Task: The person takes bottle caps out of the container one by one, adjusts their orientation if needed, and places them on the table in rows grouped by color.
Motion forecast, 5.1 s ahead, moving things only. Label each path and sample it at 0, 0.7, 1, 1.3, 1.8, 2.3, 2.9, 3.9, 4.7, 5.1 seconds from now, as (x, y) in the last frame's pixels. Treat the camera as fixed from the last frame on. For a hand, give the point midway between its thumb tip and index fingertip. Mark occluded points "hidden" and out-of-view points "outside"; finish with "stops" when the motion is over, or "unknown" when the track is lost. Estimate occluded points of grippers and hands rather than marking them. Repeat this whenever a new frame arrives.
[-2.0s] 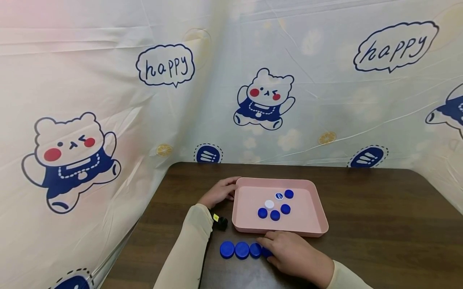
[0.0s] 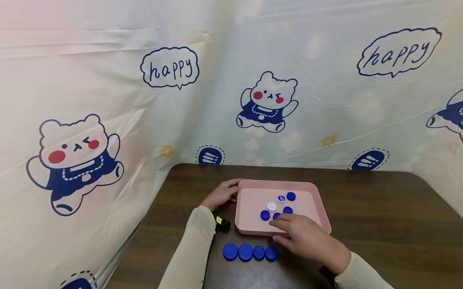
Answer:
right hand: (265, 234) (260, 216) (258, 211) (256, 210) (256, 214) (256, 216) stops

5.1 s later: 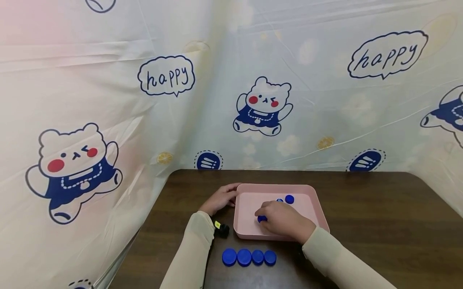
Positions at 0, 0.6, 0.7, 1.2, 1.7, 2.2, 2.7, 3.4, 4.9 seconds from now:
blue bottle cap: (262, 218) (264, 219) (264, 220) (265, 221) (265, 223) (267, 223) (270, 225) (274, 230) (281, 237)
right hand: (251, 220) (253, 221) (253, 221) (255, 223) (254, 225) (255, 226) (258, 228) (263, 233) (271, 240)

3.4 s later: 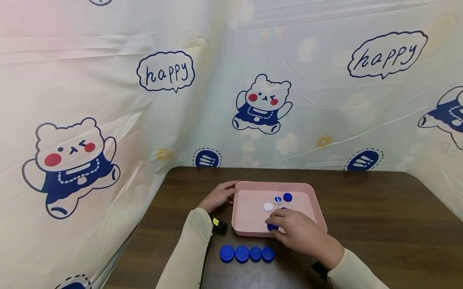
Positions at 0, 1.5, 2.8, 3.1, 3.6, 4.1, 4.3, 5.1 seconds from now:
blue bottle cap: (273, 227) (279, 233) (280, 243) (280, 246) (279, 249) (279, 250) stops
right hand: (262, 230) (269, 236) (270, 244) (270, 247) (269, 251) stops

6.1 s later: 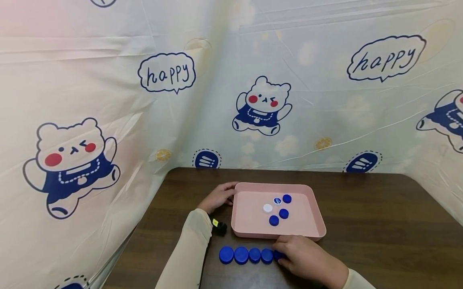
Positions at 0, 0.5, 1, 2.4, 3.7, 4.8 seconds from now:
right hand: (268, 257) (268, 259) (268, 260) (267, 260) (271, 247) (280, 214)

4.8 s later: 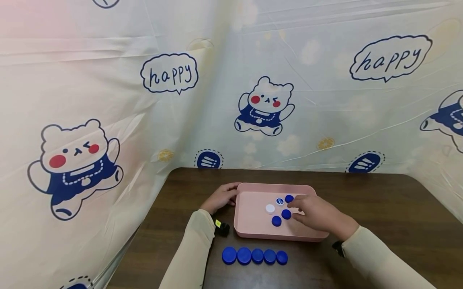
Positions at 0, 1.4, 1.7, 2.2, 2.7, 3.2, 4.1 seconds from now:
right hand: (283, 215) (280, 199) (279, 199) (278, 201) (278, 202) (278, 202) (278, 196)

